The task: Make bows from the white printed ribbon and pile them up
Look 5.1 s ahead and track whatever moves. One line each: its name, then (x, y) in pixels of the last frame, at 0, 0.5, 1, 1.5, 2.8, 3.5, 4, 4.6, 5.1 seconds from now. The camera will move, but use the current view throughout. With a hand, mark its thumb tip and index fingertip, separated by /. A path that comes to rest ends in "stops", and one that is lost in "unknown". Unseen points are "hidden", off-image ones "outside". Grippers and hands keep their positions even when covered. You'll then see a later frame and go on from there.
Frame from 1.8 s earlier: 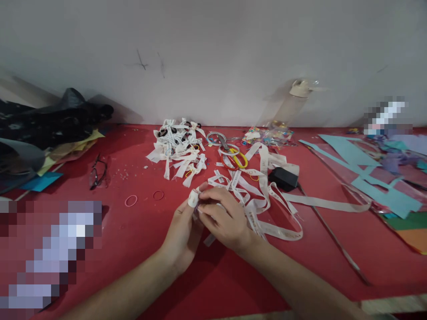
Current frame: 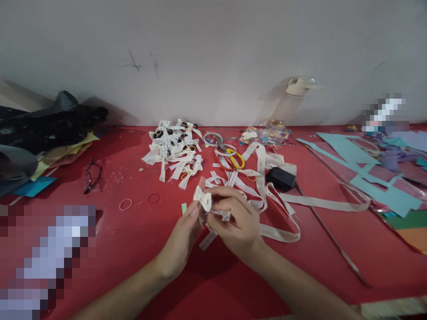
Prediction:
white ribbon bow with purple elastic: (204, 201) (213, 206) (225, 195) (215, 206) (215, 220) (211, 216) (209, 219) (213, 249) (211, 237)
left hand: (197, 203)/(212, 191) (204, 208)/(217, 197) (208, 220)/(218, 200) (206, 209)/(202, 197) (205, 228)/(201, 205) (198, 213)/(195, 197) (205, 218)/(205, 209) (210, 252)/(209, 245) (205, 239)/(209, 242)
right hand: (211, 207)/(212, 215) (213, 208)/(220, 216) (224, 199)/(234, 205) (211, 209)/(226, 207) (209, 226)/(221, 214) (206, 222)/(220, 213) (207, 225)/(216, 224) (214, 246)/(215, 252) (210, 238)/(216, 246)

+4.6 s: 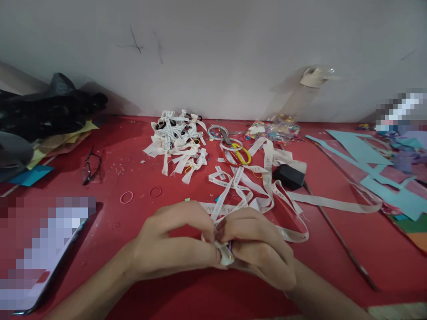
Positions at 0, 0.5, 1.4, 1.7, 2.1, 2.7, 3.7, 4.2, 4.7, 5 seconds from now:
white ribbon bow with purple elastic: (224, 252) (221, 238) (215, 232) (211, 230) (209, 218) (207, 221) (209, 229) (211, 230) (212, 236) (213, 234)
left hand: (222, 256)/(220, 248) (215, 240)/(219, 244) (210, 231)/(212, 233) (205, 230)/(208, 231) (209, 216)/(204, 214) (208, 219)/(202, 218) (205, 232)/(204, 241) (212, 236)/(207, 235) (211, 240)/(211, 241) (212, 243)/(212, 252)
right hand: (225, 249)/(226, 256) (219, 238)/(226, 248) (214, 235)/(221, 239) (210, 229)/(217, 236) (209, 220)/(215, 220) (206, 222)/(213, 218) (206, 233)/(219, 231) (204, 238)/(221, 235) stops

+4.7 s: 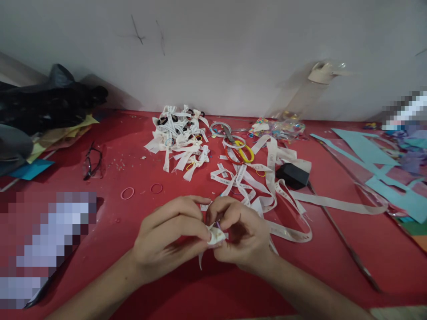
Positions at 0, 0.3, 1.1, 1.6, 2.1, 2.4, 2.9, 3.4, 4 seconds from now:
white ribbon bow with purple elastic: (216, 235) (216, 233) (217, 233) (218, 233) (210, 222) (205, 213) (202, 212) (198, 209) (199, 210)
left hand: (214, 239)/(215, 241) (215, 242)/(215, 252) (223, 246)/(213, 248) (218, 238)/(220, 236) (210, 222)/(207, 224) (205, 208)/(202, 210) (206, 201)/(204, 205) (201, 194)/(198, 197) (202, 196)/(199, 197)
right hand: (207, 240)/(226, 238) (206, 240)/(227, 237) (207, 243)/(227, 238) (208, 239)/(226, 239) (208, 226)/(221, 222) (208, 217)/(217, 210) (207, 212)/(214, 207) (209, 212)/(208, 216) (212, 212)/(207, 217)

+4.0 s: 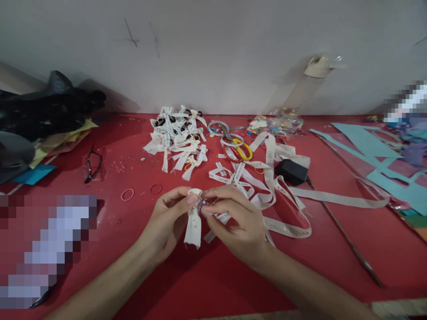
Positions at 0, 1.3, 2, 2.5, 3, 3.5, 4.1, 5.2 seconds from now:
left hand: (198, 194)/(195, 196) (196, 195)/(195, 193) (198, 196)/(199, 195) (197, 197)/(197, 194) (197, 196)/(198, 194) (197, 199)/(199, 194) (201, 202)/(202, 197) (200, 200)/(204, 199)
right hand: (208, 210)/(203, 215) (205, 218)/(202, 220) (206, 211)/(205, 212) (203, 208)/(200, 201) (202, 208)/(202, 206) (201, 210)/(198, 207) (202, 210)/(204, 208) (206, 207)/(202, 205)

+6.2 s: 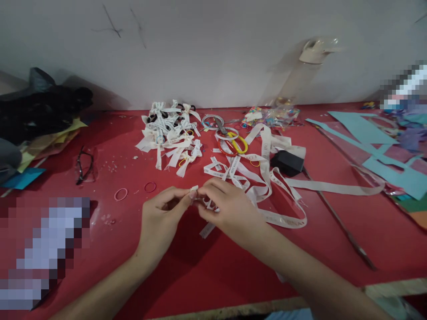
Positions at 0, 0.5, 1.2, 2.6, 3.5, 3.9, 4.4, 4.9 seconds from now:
white ribbon bow with purple elastic: (196, 196) (198, 200) (199, 208) (198, 202) (198, 201) (196, 202) (193, 203) (196, 206)
left hand: (195, 193)/(196, 191) (198, 196)/(199, 201) (197, 197)/(198, 202) (196, 195)/(196, 198) (197, 202)/(197, 194) (196, 203)/(196, 196) (194, 201)/(194, 197) (195, 204)/(197, 199)
right hand: (201, 202)/(197, 198) (205, 205)/(201, 203) (204, 209)/(202, 208) (202, 201)/(201, 205) (199, 198)/(197, 201) (198, 201)/(197, 202) (197, 201)/(195, 201) (200, 206)/(198, 205)

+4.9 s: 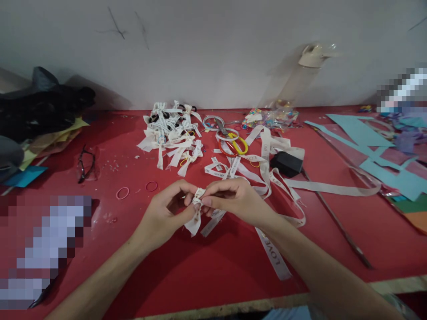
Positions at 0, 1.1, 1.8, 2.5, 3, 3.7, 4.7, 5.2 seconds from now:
white ribbon bow with purple elastic: (197, 204) (199, 207) (197, 205) (197, 201) (194, 200) (193, 203) (186, 208) (184, 206)
left hand: (197, 203)/(199, 197) (196, 206)/(200, 203) (195, 205)/(197, 202) (194, 203)/(200, 199) (192, 202)/(195, 197) (193, 203)/(194, 201) (195, 189)/(189, 197) (190, 184)/(186, 195)
right hand: (202, 204)/(200, 204) (200, 209)/(202, 208) (198, 210)/(199, 204) (198, 198)/(199, 204) (196, 203)/(198, 200) (199, 199)/(202, 201) (195, 205)/(192, 209) (196, 208)/(189, 208)

